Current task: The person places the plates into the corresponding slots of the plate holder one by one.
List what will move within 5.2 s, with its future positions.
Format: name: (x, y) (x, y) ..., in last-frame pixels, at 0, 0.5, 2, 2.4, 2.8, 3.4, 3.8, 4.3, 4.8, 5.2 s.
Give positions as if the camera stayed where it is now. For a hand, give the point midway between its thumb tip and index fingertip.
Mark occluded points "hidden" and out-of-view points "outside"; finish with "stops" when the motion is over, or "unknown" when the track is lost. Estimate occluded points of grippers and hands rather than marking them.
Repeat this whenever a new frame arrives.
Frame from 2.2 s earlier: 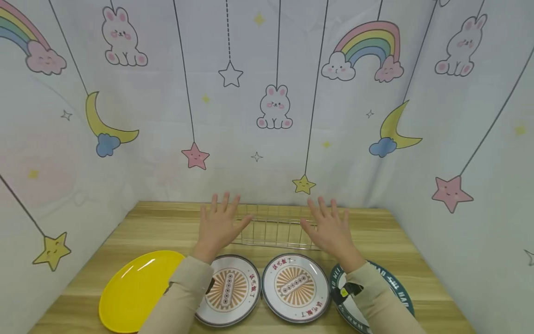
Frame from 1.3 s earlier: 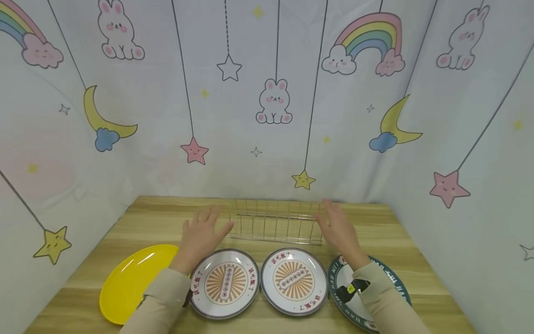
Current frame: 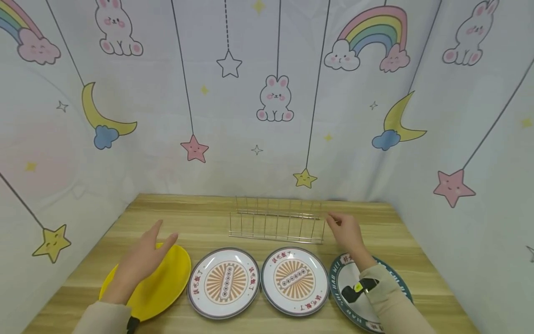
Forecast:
yellow plate: (152, 283) (152, 283) (148, 281) (148, 280) (147, 278) (149, 274) (150, 266) (150, 244) (169, 223) (187, 211)
left hand: (167, 227) (149, 234) (120, 267) (123, 269) (120, 268) (114, 266) (112, 255) (111, 240) (132, 220) (150, 209)

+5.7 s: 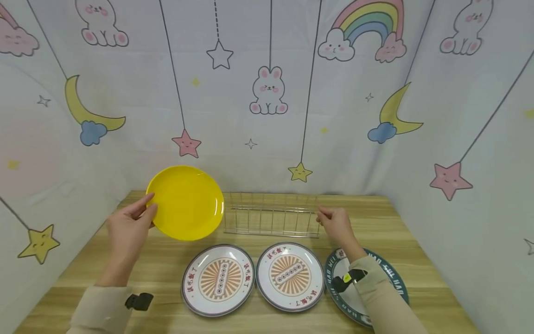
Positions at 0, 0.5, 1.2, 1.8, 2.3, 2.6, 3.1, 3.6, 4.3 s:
yellow plate: (185, 203) (195, 198) (206, 196) (213, 191) (218, 189) (222, 191) (228, 197) stops
left hand: (153, 198) (164, 192) (179, 188) (191, 183) (199, 180) (206, 179) (215, 184) (216, 185) (219, 189)

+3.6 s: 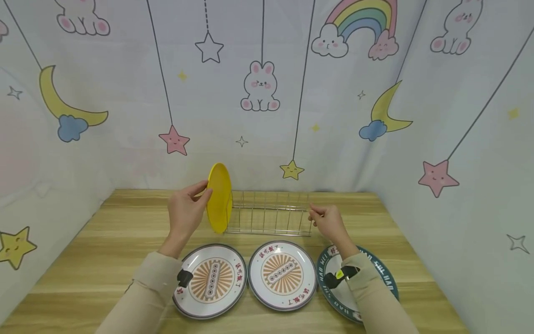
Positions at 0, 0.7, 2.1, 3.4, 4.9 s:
left hand: (207, 184) (210, 188) (195, 206) (182, 242) (183, 261)

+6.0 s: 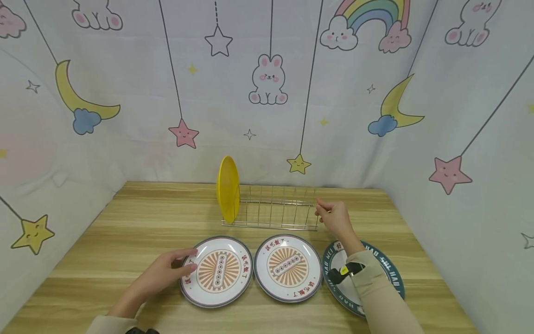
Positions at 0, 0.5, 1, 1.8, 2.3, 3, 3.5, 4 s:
white plate with orange sunburst: (217, 272) (217, 272) (216, 271) (211, 266) (207, 255) (205, 249) (208, 238) (210, 220)
left hand: (196, 256) (195, 256) (193, 253) (188, 246) (183, 238) (179, 227) (181, 215) (183, 197)

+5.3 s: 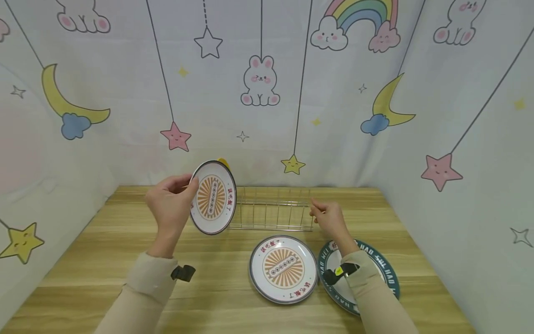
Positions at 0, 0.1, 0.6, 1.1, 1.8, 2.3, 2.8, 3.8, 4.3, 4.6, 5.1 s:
white plate with orange sunburst: (212, 197) (214, 196) (220, 192) (222, 193) (228, 193) (233, 198) stops
left hand: (192, 176) (194, 175) (199, 175) (204, 177) (215, 184) (222, 190) (224, 191) (223, 200) (224, 206) (230, 212) (236, 222)

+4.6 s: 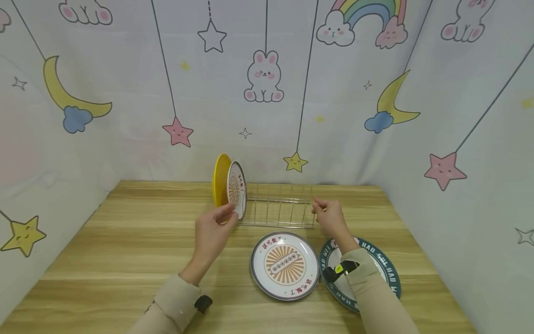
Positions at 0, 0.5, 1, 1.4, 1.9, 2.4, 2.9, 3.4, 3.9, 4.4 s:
white plate with orange sunburst: (285, 265) (285, 265) (285, 265) (285, 265) (285, 265) (285, 265) (286, 267) (285, 267) (276, 263) (268, 261)
left hand: (233, 209) (239, 219) (243, 227) (246, 233) (249, 241) (255, 249) (259, 255) (258, 256) (251, 248) (244, 240)

